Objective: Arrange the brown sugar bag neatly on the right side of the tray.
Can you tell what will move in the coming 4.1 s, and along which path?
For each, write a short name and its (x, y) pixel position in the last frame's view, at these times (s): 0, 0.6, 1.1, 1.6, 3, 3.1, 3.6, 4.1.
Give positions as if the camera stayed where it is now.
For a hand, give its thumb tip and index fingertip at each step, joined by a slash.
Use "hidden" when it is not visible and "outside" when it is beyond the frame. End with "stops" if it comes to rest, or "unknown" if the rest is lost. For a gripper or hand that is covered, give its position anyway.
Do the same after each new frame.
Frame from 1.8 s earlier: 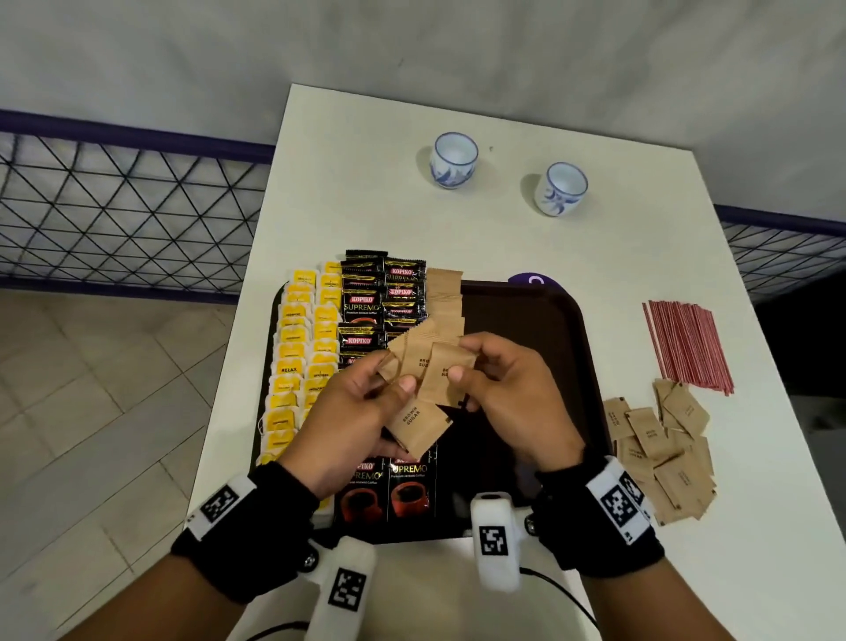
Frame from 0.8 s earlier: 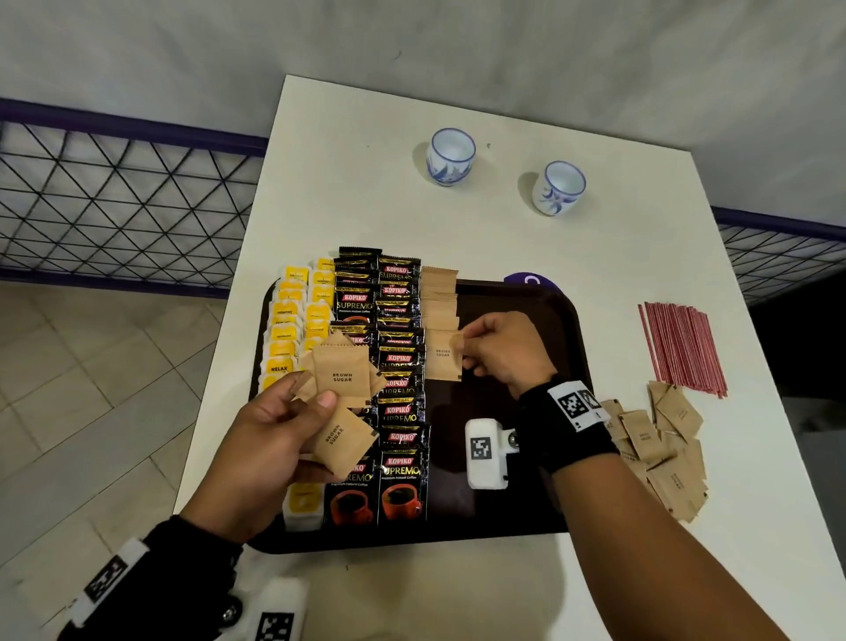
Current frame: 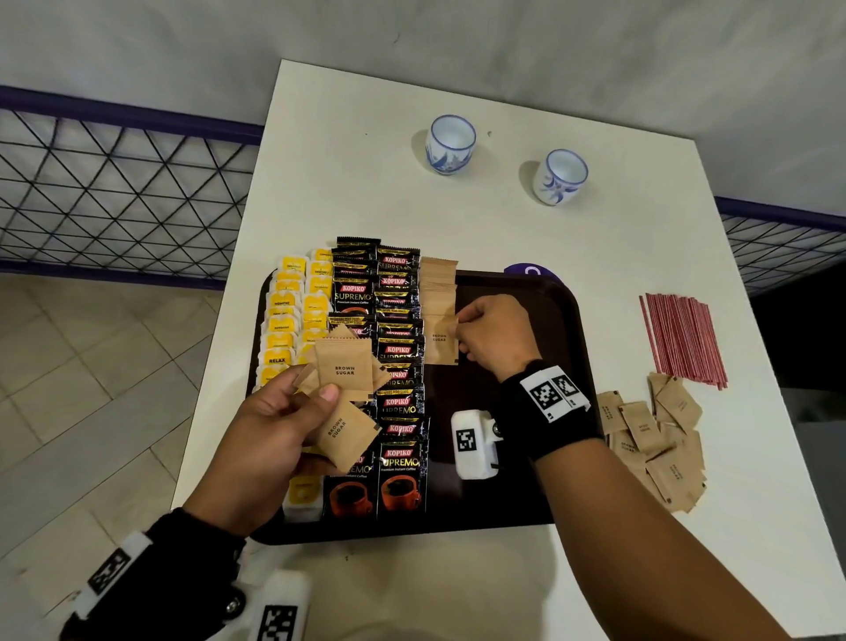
bunch of brown sugar packets: (344, 394) (372, 386) (392, 396) (393, 394) (369, 402) (369, 403) (380, 402) (383, 412)
brown sugar packet: hidden hidden (418, 358) (434, 342) (440, 350) (440, 350) (442, 362) hidden
left hand: (331, 388)/(343, 365) (361, 377)/(370, 357) (388, 385)/(396, 362) (390, 381)/(399, 361) (362, 393)/(368, 374) (363, 394)/(368, 375) (373, 391)/(379, 373) (385, 388)/(391, 366)
right hand: (446, 328)/(454, 328) (419, 328)/(425, 312) (431, 359)/(426, 340) (450, 341)/(450, 330) (453, 340)/(459, 347) (460, 343)/(459, 348) (430, 339)/(436, 337) (429, 356)/(433, 351)

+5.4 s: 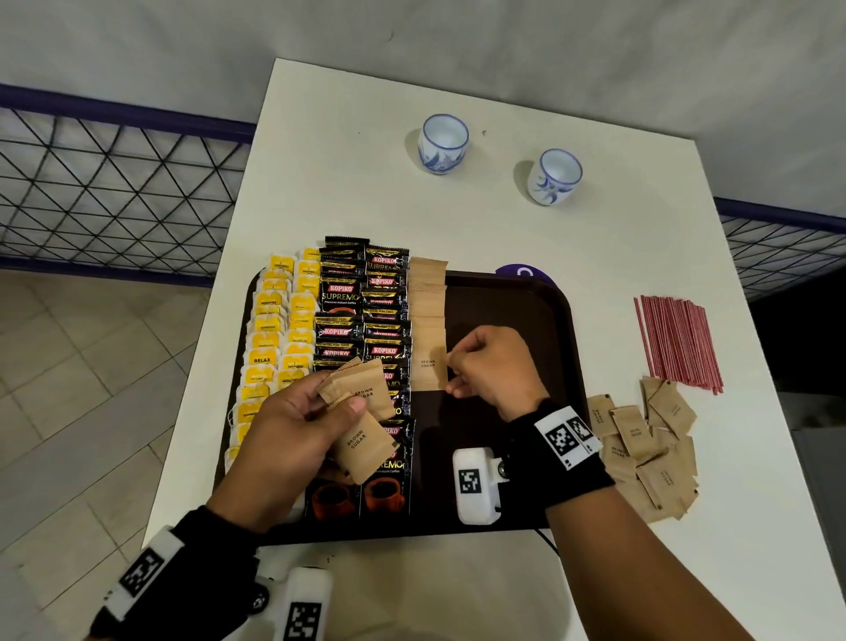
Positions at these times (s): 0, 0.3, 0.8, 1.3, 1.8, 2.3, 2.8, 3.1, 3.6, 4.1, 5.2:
bunch of brown sugar packets: (361, 418) (370, 417) (377, 425) (362, 422) (361, 425) (366, 425) (384, 455) (369, 456) (369, 455) (375, 442) (364, 408)
brown sugar packet: hidden hidden (396, 383) (441, 375) (431, 377) (431, 378) (426, 378) (423, 378) hidden hidden hidden
brown sugar packet: hidden hidden hidden hidden hidden hidden (393, 409) (455, 379) (432, 392) (431, 395) (421, 397)
left hand: (357, 399)/(364, 374) (370, 397)/(375, 375) (379, 403)/(385, 378) (364, 402)/(369, 380) (361, 406)/(366, 381) (367, 409)/(372, 381) (391, 436)/(388, 411) (352, 444)/(371, 410) (357, 445)/(372, 407) (378, 436)/(384, 388) (356, 411)/(366, 371)
right hand: (455, 359)/(453, 359) (415, 363)/(420, 358) (413, 379)/(416, 374) (460, 374)/(464, 373) (450, 377)/(449, 377) (452, 367)/(451, 367) (411, 400)/(414, 394) (473, 375)/(475, 370) (448, 390)/(452, 388) (450, 381)/(454, 379) (468, 410)/(472, 404)

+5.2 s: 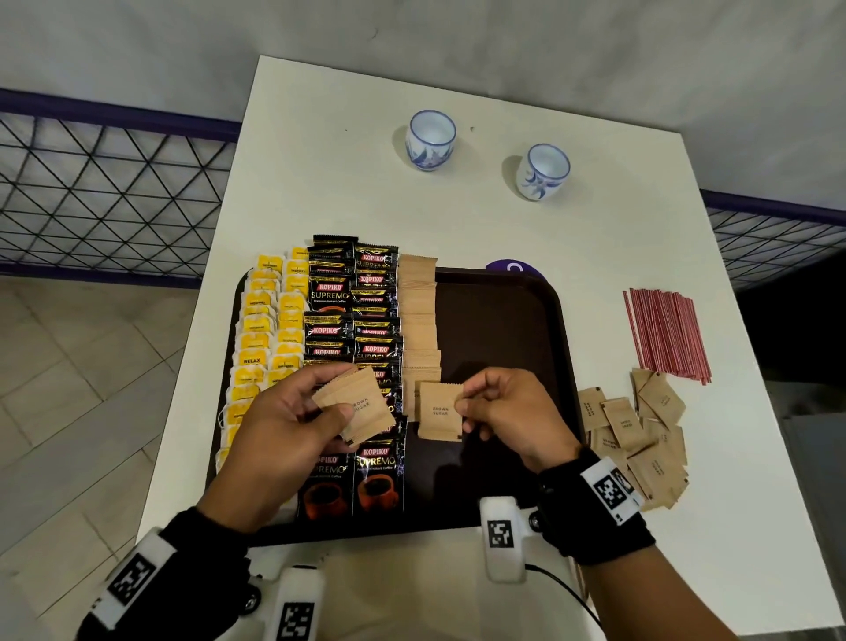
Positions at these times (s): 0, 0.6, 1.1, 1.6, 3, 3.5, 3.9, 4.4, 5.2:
bunch of brown sugar packets: (356, 406) (359, 413) (365, 414) (368, 415) (370, 421) hidden hidden hidden hidden
brown sugar packet: hidden hidden hidden hidden hidden (399, 431) (442, 445) (428, 452) (424, 448)
left hand: (348, 409)/(356, 369) (351, 418)/(360, 379) (355, 420)/(364, 380) (361, 419)/(368, 379) (359, 417)/(369, 395) (383, 428)/(377, 405) (373, 426)/(372, 409) stops
right hand: (460, 406)/(464, 400) (441, 401)/(443, 396) (435, 393)/(443, 383) (432, 381)/(437, 371) (436, 410)/(443, 413) (419, 419)/(421, 411) (459, 432)/(455, 432) (443, 441)/(448, 441) (446, 436)/(445, 431)

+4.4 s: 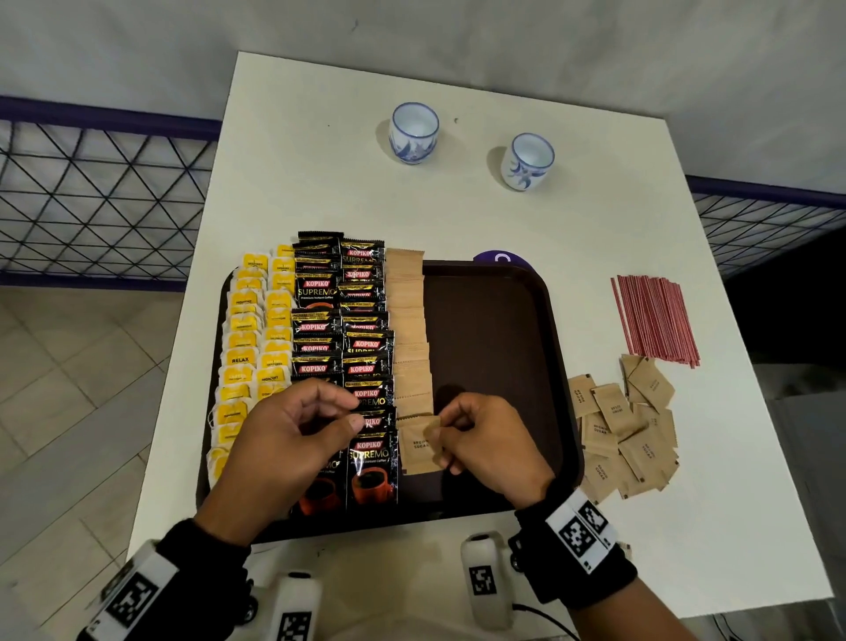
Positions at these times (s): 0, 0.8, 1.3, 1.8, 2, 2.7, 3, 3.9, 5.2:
bunch of brown sugar packets: (631, 424) (631, 424) (631, 424) (631, 424) (632, 434) (632, 429) (624, 430) (631, 439) (668, 437)
left hand: (358, 423)/(358, 409) (362, 425)/(361, 405) (391, 418)/(397, 404) (560, 513)/(581, 460) (531, 499)/(565, 472) (506, 530)/(536, 506) (507, 528)/(537, 506) (594, 498)/(585, 447) (644, 456)/(656, 443)
right hand: (434, 433)/(440, 433) (437, 428)/(436, 423) (549, 407)/(557, 398) (634, 413)/(623, 383) (618, 422)/(617, 384) (628, 497)/(621, 387) (619, 485)/(616, 390) (646, 512)/(655, 406) (651, 469)/(650, 440)

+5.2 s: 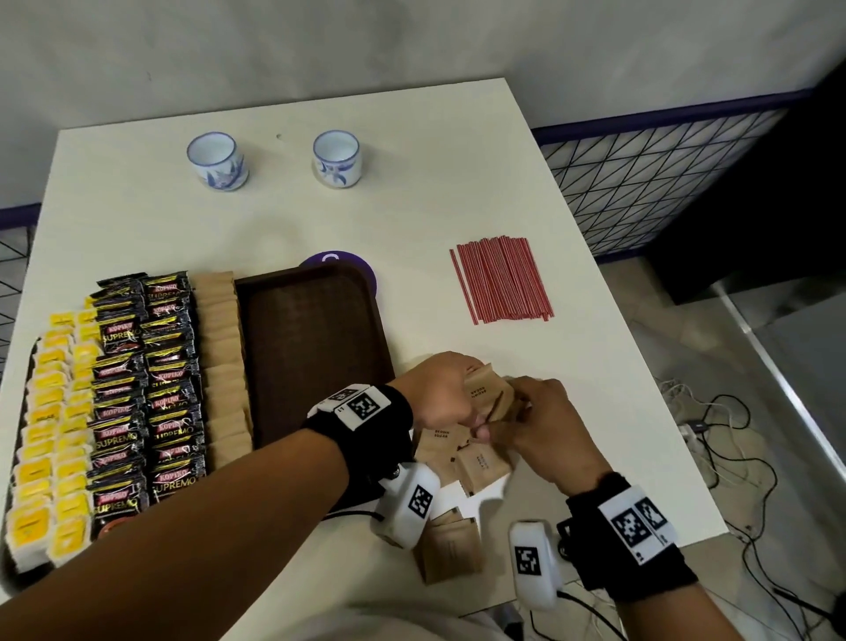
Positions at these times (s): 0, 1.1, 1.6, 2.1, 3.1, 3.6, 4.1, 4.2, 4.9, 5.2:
bunch of brown sugar packets: (485, 400) (216, 428) (26, 482) outside outside outside outside outside outside outside
brown sugar packet: hidden (330, 384) (280, 394) (246, 435) (235, 479) (220, 481) (168, 494) (168, 494) hidden hidden
brown sugar packet: hidden hidden hidden hidden hidden hidden (128, 418) (132, 411) (214, 488) (214, 497)
left hand: (478, 425)/(486, 409) (292, 401)/(301, 363) (124, 446)/(135, 410) (71, 464)/(91, 423) (59, 484)/(78, 445) (70, 483)/(83, 441) (112, 474)/(133, 432) (111, 474)/(134, 434) (85, 483)/(111, 438) (88, 482)/(117, 437)
right hand: (474, 438)/(482, 408) (341, 381)/(326, 368) (279, 389)/(275, 382) (256, 431)/(256, 416) (237, 460)/(246, 453) (231, 440)/(233, 437) (151, 438)/(168, 428) (160, 424)/(168, 418) (243, 464)/(230, 461) (236, 473)/(219, 474)

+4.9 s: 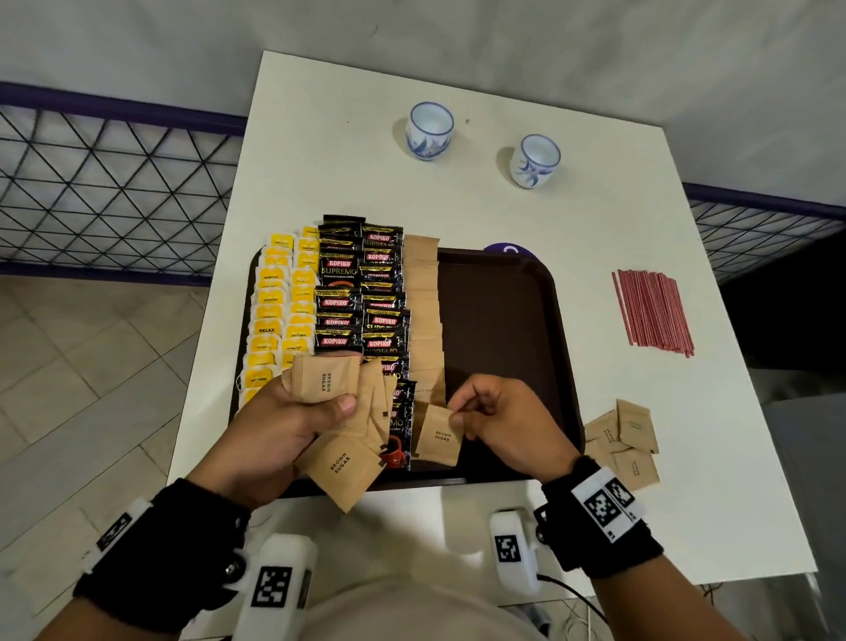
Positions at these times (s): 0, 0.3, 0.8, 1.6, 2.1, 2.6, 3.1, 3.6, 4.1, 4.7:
bunch of brown sugar packets: (342, 426) (344, 426) (368, 421) (418, 429) (413, 415) (409, 397) (411, 396) (412, 398) (412, 397) (414, 389)
brown sugar packet: hidden hidden hidden (467, 334) (481, 283) (456, 254) (453, 255) (454, 254) (453, 261) (454, 282)
left hand: (352, 402)/(365, 368) (356, 403)/(368, 367) (380, 400)/(390, 370) (427, 410)/(437, 376) (417, 399)/(430, 364) (416, 375)/(427, 343) (427, 376)/(430, 340) (417, 376)/(430, 342) (418, 376)/(428, 342) (419, 367)/(428, 332)
right hand: (454, 419)/(453, 414) (439, 425)/(438, 423) (450, 403)/(443, 394) (475, 342)/(497, 346) (502, 276)/(497, 275) (479, 247)/(472, 242) (472, 248)/(467, 242) (473, 243)/(464, 239) (470, 251)/(466, 240) (481, 268)/(487, 263)

